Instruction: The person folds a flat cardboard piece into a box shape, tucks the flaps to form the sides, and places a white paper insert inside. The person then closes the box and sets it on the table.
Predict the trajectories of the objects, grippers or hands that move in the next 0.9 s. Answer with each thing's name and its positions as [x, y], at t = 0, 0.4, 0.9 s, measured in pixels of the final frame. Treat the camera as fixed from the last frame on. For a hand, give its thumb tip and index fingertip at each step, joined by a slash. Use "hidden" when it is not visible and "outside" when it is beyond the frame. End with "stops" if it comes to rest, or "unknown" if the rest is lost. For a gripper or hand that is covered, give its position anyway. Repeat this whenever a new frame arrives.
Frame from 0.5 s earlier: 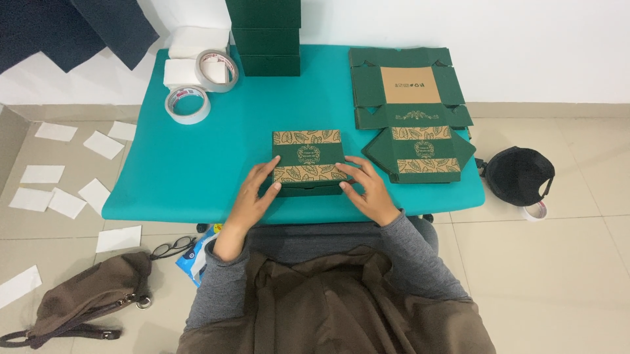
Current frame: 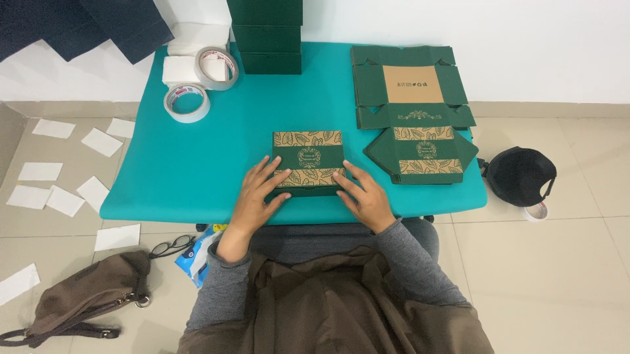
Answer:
green cardboard box with leaf-patterned lid: [308, 162] [307, 162] [304, 139]
left hand: [289, 194]/[292, 171] [293, 194]/[264, 151] [288, 172]/[273, 143]
right hand: [340, 191]/[333, 174] [337, 191]/[354, 157] [326, 169]/[339, 148]

